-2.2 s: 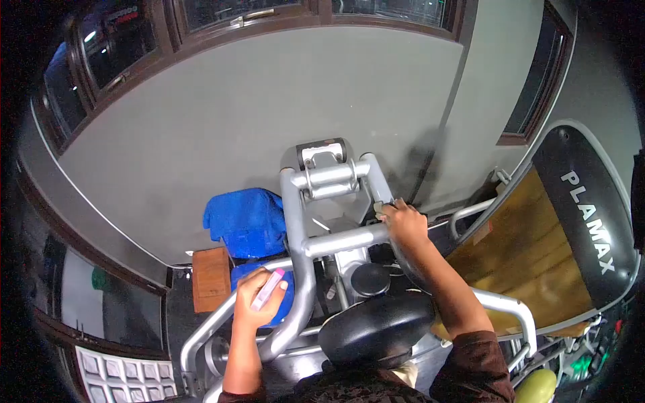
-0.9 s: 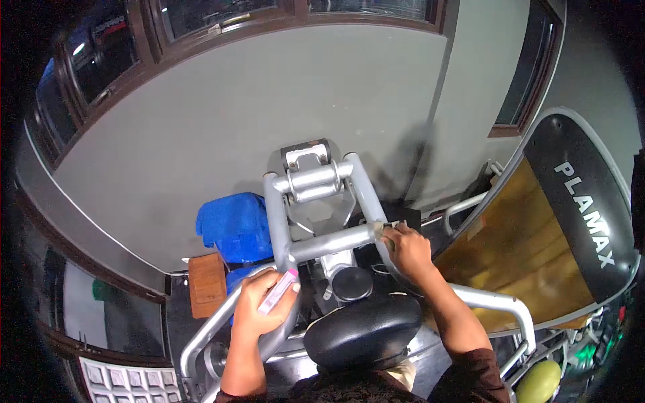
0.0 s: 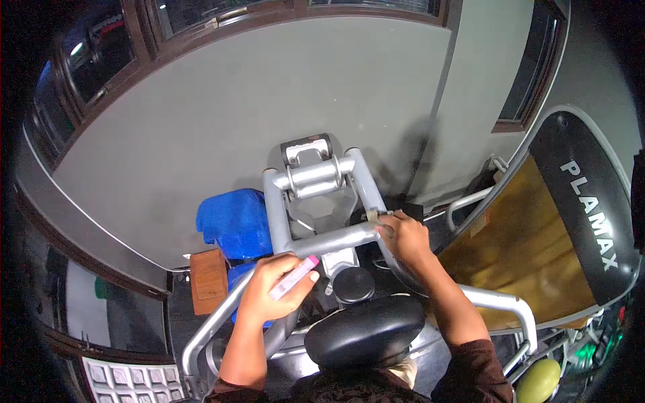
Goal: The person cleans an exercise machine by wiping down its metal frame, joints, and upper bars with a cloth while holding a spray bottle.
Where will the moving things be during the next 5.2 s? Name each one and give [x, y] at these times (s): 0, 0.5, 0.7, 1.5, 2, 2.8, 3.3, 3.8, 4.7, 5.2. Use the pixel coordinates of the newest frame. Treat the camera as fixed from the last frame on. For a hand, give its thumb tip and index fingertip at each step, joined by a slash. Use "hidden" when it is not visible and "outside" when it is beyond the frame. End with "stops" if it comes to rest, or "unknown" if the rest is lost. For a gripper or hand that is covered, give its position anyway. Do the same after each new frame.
clear spray bottle with pink nozzle: [293, 279] [284, 277] [286, 273] [298, 266] [285, 272] [290, 275] [291, 275] [289, 276] [286, 276] [294, 275]
small gray cleaning cloth: [378, 219] [382, 227] [375, 233] [385, 231] [383, 237] [381, 230] [380, 239] [376, 224] [382, 232] [377, 220]
left hand: [314, 277]/[304, 278] [286, 264]/[287, 265] [286, 258]/[290, 259] [301, 249]/[305, 252] [281, 256]/[288, 258] [291, 257]/[297, 260] [293, 259]/[299, 261] [291, 257]/[297, 261] [288, 259]/[294, 261] [294, 260]/[300, 262]
right hand: [378, 231]/[381, 223] [379, 247]/[374, 245] [380, 243]/[380, 235] [385, 235]/[388, 225] [385, 247]/[382, 230] [384, 231]/[383, 219] [387, 245]/[385, 232] [377, 225]/[375, 217] [386, 238]/[385, 224] [376, 223]/[375, 210]

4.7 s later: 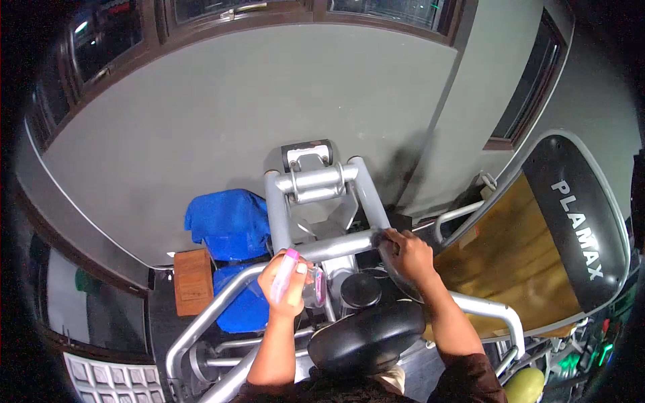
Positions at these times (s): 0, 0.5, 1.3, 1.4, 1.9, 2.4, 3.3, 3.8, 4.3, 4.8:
small gray cleaning cloth: [385, 240] [380, 228] [375, 225] [380, 230] [384, 248] [386, 235] [383, 250] [388, 241] [374, 222] [389, 245]
right hand: [389, 245]/[388, 232] [380, 231]/[379, 218] [376, 227]/[374, 220] [380, 232]/[379, 224] [381, 256]/[382, 244] [384, 241]/[384, 227] [381, 256]/[380, 246] [384, 245]/[386, 233] [375, 228]/[371, 223] [390, 247]/[389, 235]

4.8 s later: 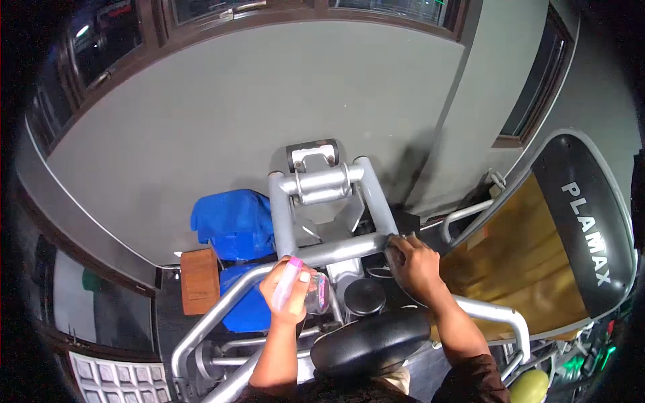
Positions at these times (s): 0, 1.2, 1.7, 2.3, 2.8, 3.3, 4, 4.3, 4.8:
small gray cleaning cloth: [395, 249] [382, 199] [371, 169] [403, 247] [380, 195] [370, 169] [400, 249] [393, 227] [370, 166]
left hand: [305, 271]/[309, 275] [311, 274]/[313, 275] [312, 272]/[313, 275] [311, 275]/[315, 277] [312, 276]/[314, 278] [319, 276]/[316, 276] [315, 275]/[318, 279] [313, 275]/[316, 279] [322, 281]/[320, 280]
right hand: [396, 251]/[395, 238] [380, 201]/[378, 192] [368, 170]/[368, 162] [402, 250]/[402, 237] [378, 196]/[377, 188] [366, 168]/[366, 160] [401, 259]/[398, 242] [389, 227]/[387, 216] [365, 166]/[366, 158]

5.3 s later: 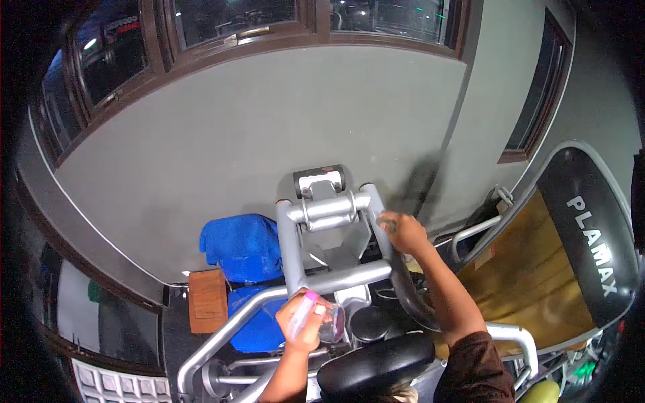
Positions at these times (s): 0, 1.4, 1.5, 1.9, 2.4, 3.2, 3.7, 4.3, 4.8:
clear spray bottle with pink nozzle: [317, 318] [315, 319] [316, 318] [317, 322] [319, 334] [313, 334] [303, 334] [275, 341] [271, 352]
small gray cleaning cloth: [388, 225] [374, 190] [377, 195] [402, 255] [403, 257] [405, 266] [376, 278] [352, 296] [359, 298]
left hand: [320, 305]/[323, 306] [322, 308]/[324, 308] [323, 308]/[324, 308] [316, 306]/[322, 308] [318, 321]/[322, 319] [335, 335]/[319, 337] [325, 337]/[305, 339] [297, 341]/[284, 342] [293, 353]/[282, 350]
right hand: [384, 226]/[382, 217] [372, 191]/[374, 181] [375, 196]/[376, 186] [399, 255]/[397, 245] [400, 257]/[399, 245] [401, 267]/[401, 256] [368, 286]/[366, 276] [359, 309]/[342, 299] [361, 303]/[354, 293]

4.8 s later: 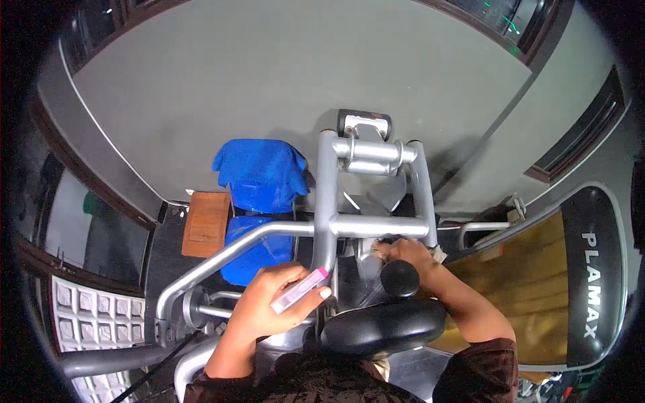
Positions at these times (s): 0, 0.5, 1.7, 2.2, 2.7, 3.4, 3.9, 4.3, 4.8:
clear spray bottle with pink nozzle: [298, 291] [267, 303] [273, 304] [274, 311] [275, 309] [256, 311] [260, 309] [260, 311] [272, 322]
small gray cleaning cloth: [383, 252] [385, 253] [398, 253] [429, 280] [388, 260] [386, 251] [370, 259] [393, 244] [409, 268]
left hand: [326, 295]/[311, 290] [294, 304]/[285, 299] [301, 306]/[291, 301] [303, 312]/[292, 308] [304, 309]/[294, 303] [285, 313]/[275, 306] [290, 311]/[279, 306] [289, 313]/[279, 306] [304, 327]/[293, 318]
right hand: [385, 258]/[378, 245] [382, 261]/[379, 250] [391, 264]/[386, 256] [415, 274]/[403, 267] [391, 280]/[382, 268] [377, 261]/[373, 265] [365, 277]/[365, 276] [382, 264]/[379, 260] [400, 281]/[397, 268]

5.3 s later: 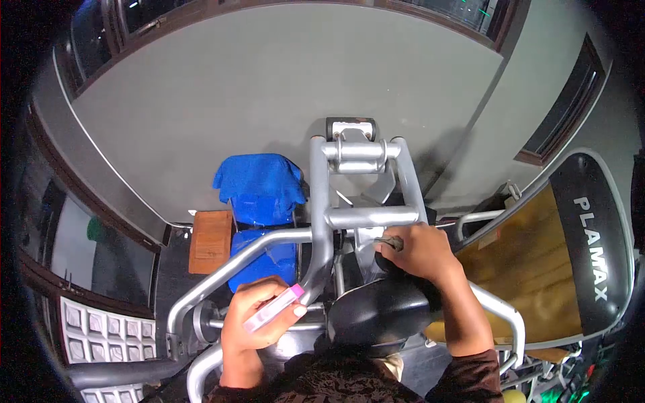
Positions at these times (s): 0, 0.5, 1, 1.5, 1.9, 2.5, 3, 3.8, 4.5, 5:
clear spray bottle with pink nozzle: [273, 308] [277, 320] [282, 326] [288, 336] [285, 340] [287, 338] [281, 332] [283, 331] [253, 260] [281, 216]
small gray cleaning cloth: [391, 243] [403, 241] [401, 243] [403, 246] [411, 251] [416, 246] [418, 245] [405, 263] [410, 241] [335, 132]
left hand: [304, 310]/[293, 304] [308, 323]/[298, 318] [311, 329]/[302, 325] [318, 338]/[306, 337] [316, 343]/[307, 338] [317, 341]/[307, 338] [311, 332]/[301, 331] [313, 331]/[302, 330] [277, 233]/[265, 250] [292, 199]/[285, 209]
right hand: [383, 249]/[390, 241] [396, 243]/[404, 238] [390, 249]/[403, 240] [394, 251]/[397, 238] [403, 255]/[403, 244] [408, 250]/[407, 240] [405, 249]/[403, 239] [395, 271]/[388, 262] [396, 252]/[392, 242] [323, 132]/[328, 126]

